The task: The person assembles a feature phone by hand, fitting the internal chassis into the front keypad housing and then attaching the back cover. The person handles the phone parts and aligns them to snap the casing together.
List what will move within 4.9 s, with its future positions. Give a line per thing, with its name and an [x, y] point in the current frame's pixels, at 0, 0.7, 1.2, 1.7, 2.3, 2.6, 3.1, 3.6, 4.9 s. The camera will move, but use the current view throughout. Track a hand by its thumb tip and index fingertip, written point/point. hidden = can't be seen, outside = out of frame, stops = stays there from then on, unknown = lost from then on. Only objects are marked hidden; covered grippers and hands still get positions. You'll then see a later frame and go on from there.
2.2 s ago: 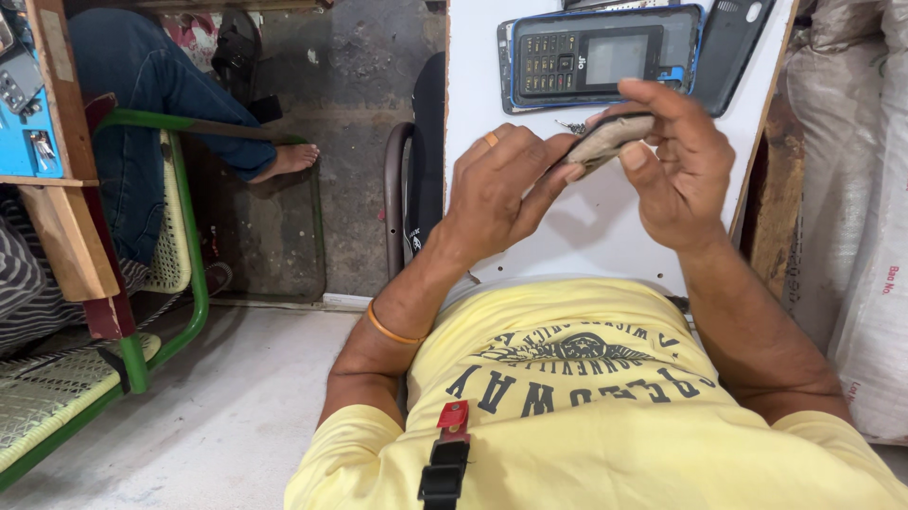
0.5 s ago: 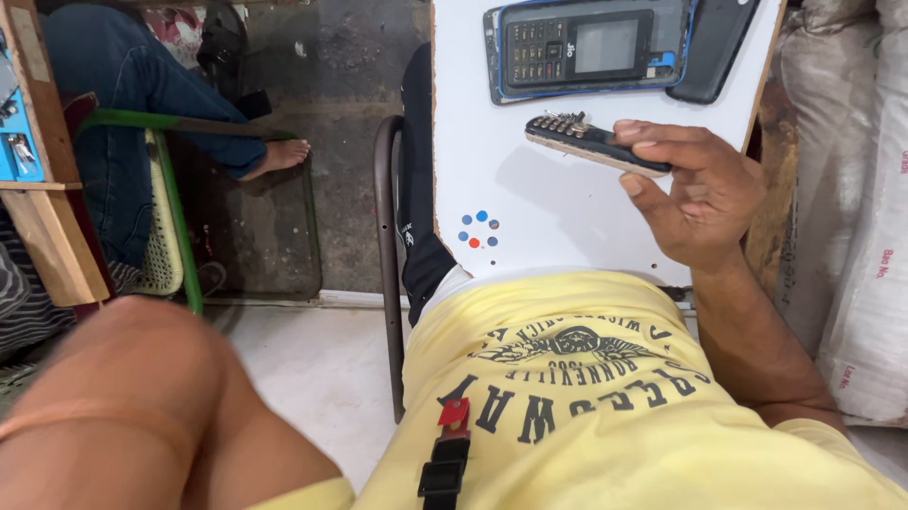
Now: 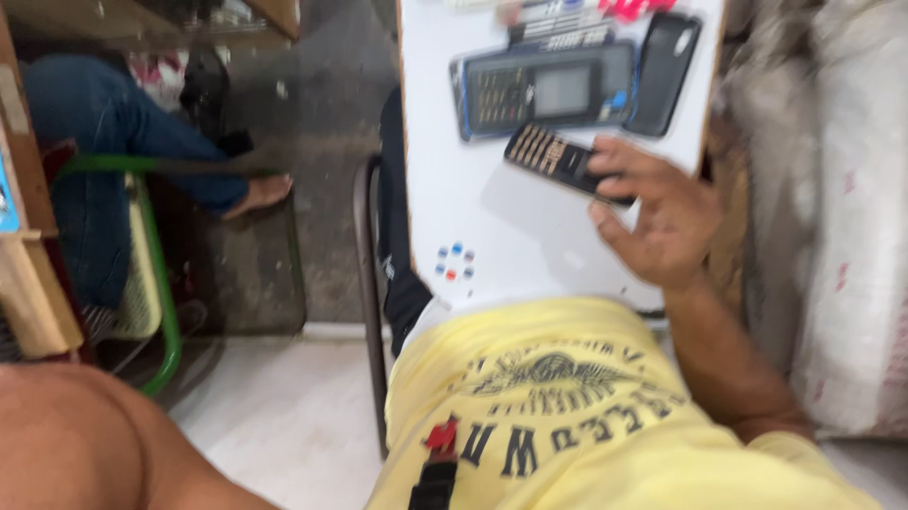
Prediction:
black and beige keypad phone: [570, 164] [540, 184] [527, 208] [523, 195] [535, 205] [534, 211] [539, 210] [546, 213] [531, 234]
right hand: [592, 206]/[609, 186] [568, 216]/[572, 210] [557, 211]/[559, 157] [535, 221]/[535, 147] [545, 227]/[553, 150] [550, 226]/[557, 152] [558, 227]/[569, 156] [558, 231]/[568, 146] [559, 224]/[553, 204]

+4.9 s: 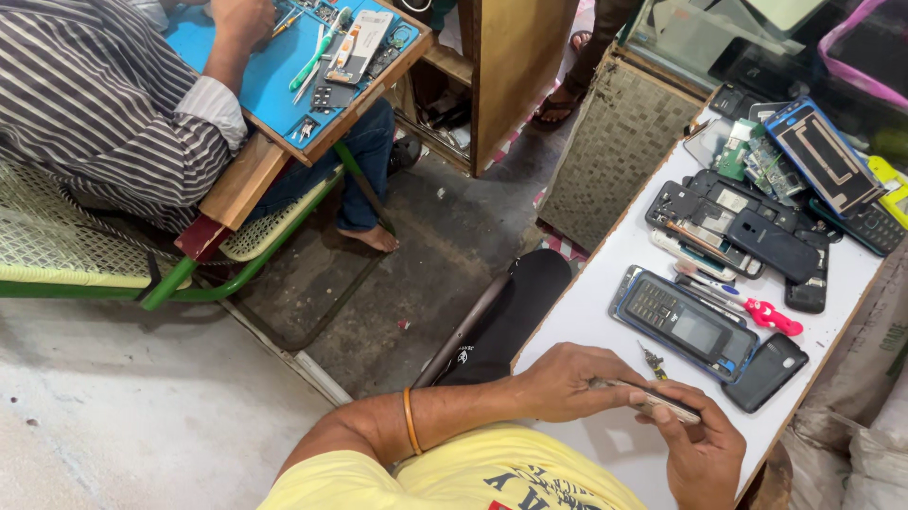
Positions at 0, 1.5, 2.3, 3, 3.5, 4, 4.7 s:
black and beige keypad phone: [647, 398] [660, 396] [663, 405] [646, 389] [641, 365] [656, 364] [642, 375]
left hand: [635, 400]/[644, 386] [626, 390]/[637, 379] [637, 409]/[644, 391] [630, 387]/[634, 381] [627, 372]/[633, 363] [630, 387]/[622, 393] [631, 390]/[642, 362]
right hand: [660, 409]/[662, 392] [691, 397]/[675, 378] [668, 405]/[673, 380] [644, 412]/[646, 397] [641, 402]/[629, 394] [649, 403]/[677, 370] [652, 415]/[662, 396]

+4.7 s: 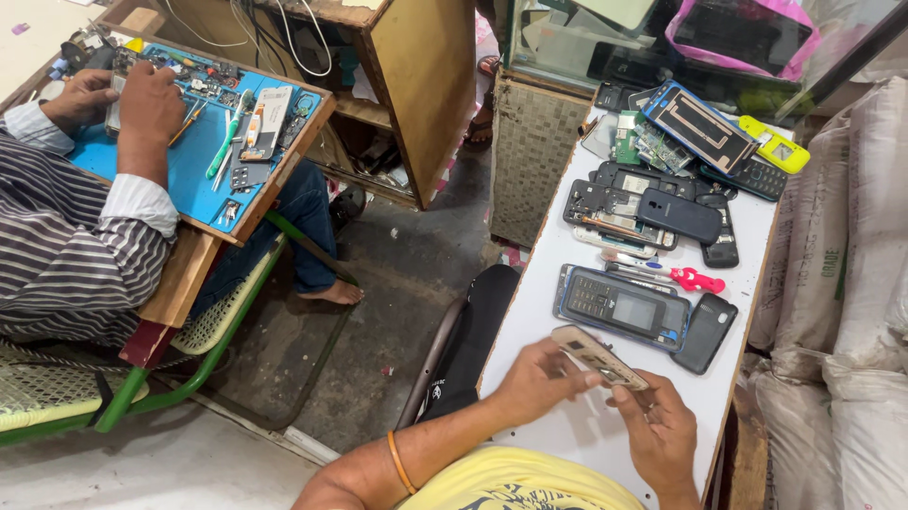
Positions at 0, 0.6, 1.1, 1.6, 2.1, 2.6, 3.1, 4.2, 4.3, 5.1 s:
black and beige keypad phone: [600, 360] [612, 384] [613, 378] [615, 377] [585, 374] [589, 393] [597, 389] [602, 395] [605, 402] [618, 405]
left hand: [591, 377]/[596, 348] [593, 390]/[592, 395] [596, 400]/[599, 397] [594, 405]/[596, 386] [574, 368]/[578, 345] [591, 391]/[599, 351] [590, 387]/[597, 371] [593, 391]/[596, 379] [597, 400]/[601, 385] [609, 416]/[621, 395]
right hand: [621, 395]/[625, 374] [658, 385]/[653, 378] [621, 395]/[613, 390] [613, 399]/[613, 388] [605, 409]/[610, 392] [601, 404]/[601, 383] [619, 398]/[626, 364] [640, 415]/[659, 367] [615, 399]/[625, 364] [638, 398]/[633, 389]

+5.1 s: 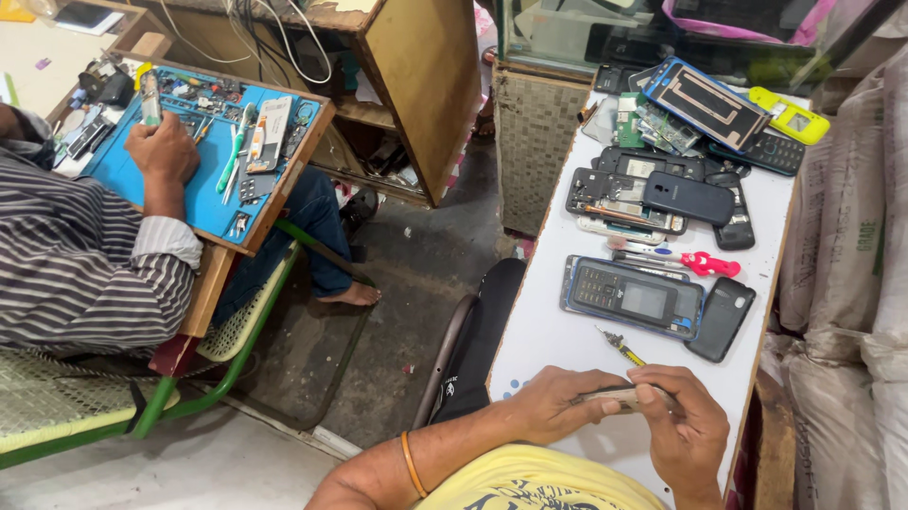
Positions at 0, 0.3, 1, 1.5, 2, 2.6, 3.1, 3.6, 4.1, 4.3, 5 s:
black and beige keypad phone: [624, 397] [631, 393] [597, 295] [619, 300] [613, 296] [609, 304] [617, 298] [595, 291] [590, 278] stops
left hand: [614, 408]/[627, 387] [609, 396]/[626, 383] [573, 288]/[583, 299] [595, 299]/[605, 287] [588, 288]/[595, 282] [586, 286]/[590, 295] [594, 301]/[592, 306] [581, 293]/[571, 311] [573, 287]/[570, 301] [574, 288]/[574, 299] [565, 280]/[585, 276]
right hand: [644, 390]/[639, 380] [666, 388]/[659, 375] [631, 297]/[635, 262] [647, 291]/[666, 256] [607, 316]/[658, 254] [611, 325]/[646, 261] [628, 307]/[655, 258] [606, 311]/[601, 286] [593, 318]/[591, 297] [589, 317]/[594, 289] [615, 306]/[610, 296]

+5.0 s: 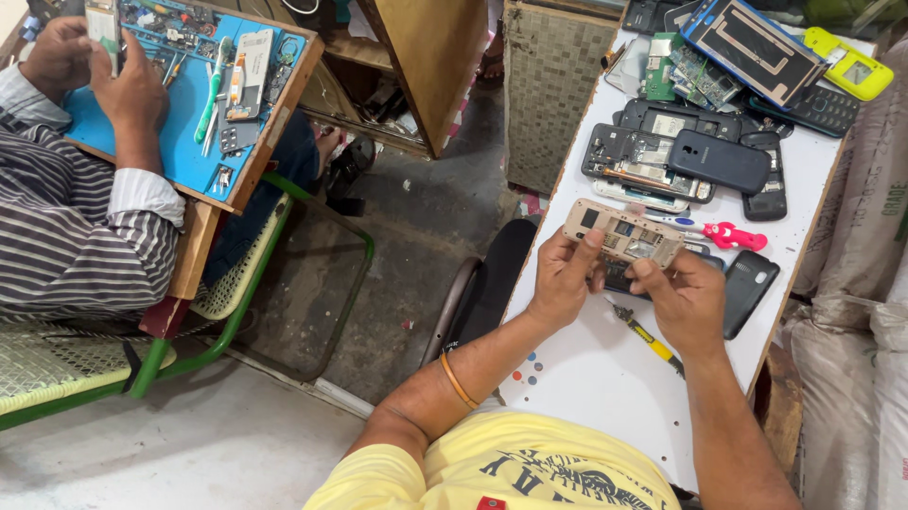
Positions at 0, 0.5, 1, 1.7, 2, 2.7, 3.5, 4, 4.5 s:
black and beige keypad phone: [623, 235] [644, 245] [647, 250] [637, 242] [633, 240] [622, 260] [616, 310] [617, 323] [613, 334]
left hand: [595, 233]/[614, 230] [635, 273]/[637, 260] [642, 280]/[642, 269] [626, 260]/[636, 249] [615, 251]/[628, 247] [599, 260]/[611, 257] [598, 311]/[609, 299] [600, 320]/[611, 309] [607, 341]/[610, 320]
right hand: [644, 261]/[638, 251] [679, 253]/[671, 254] [666, 261]/[660, 267] [659, 266]/[668, 245] [655, 265]/[706, 209] [640, 324]/[663, 285] [634, 328]/[642, 289] [623, 342]/[658, 281] [635, 336]/[635, 309]

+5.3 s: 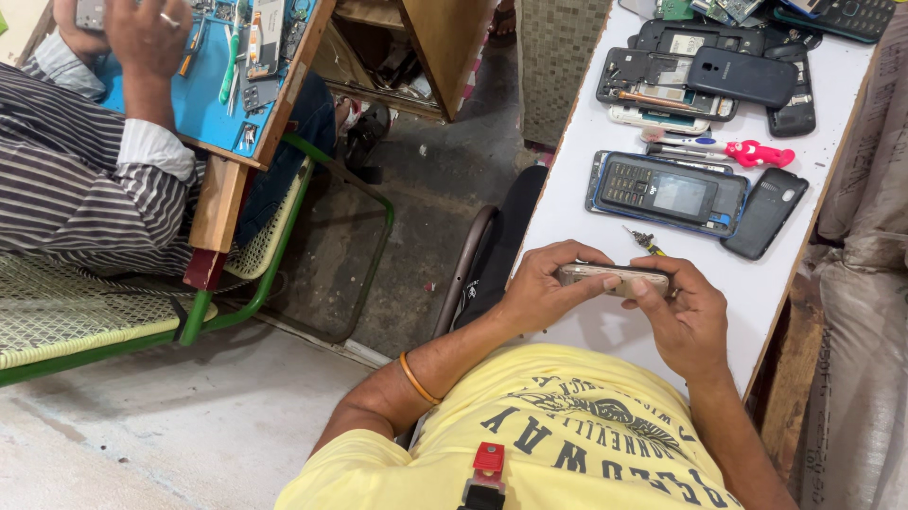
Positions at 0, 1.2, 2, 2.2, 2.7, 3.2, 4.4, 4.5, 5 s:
black and beige keypad phone: [614, 279] [620, 273] [610, 260] [611, 259] [629, 267] [621, 287] [621, 289] [622, 288] [621, 274]
left hand: [610, 284]/[609, 268] [615, 284]/[607, 271] [608, 268]/[608, 247] [609, 268]/[609, 246] [613, 273]/[614, 254] [609, 275]/[615, 259] [604, 276]/[615, 262] [603, 276]/[614, 261] [591, 258]/[606, 241]
right hand: [640, 284]/[637, 263] [640, 278]/[655, 244] [662, 259]/[659, 233] [663, 256]/[657, 230] [657, 264]/[659, 237] [638, 280]/[648, 245] [634, 278]/[636, 261] stops

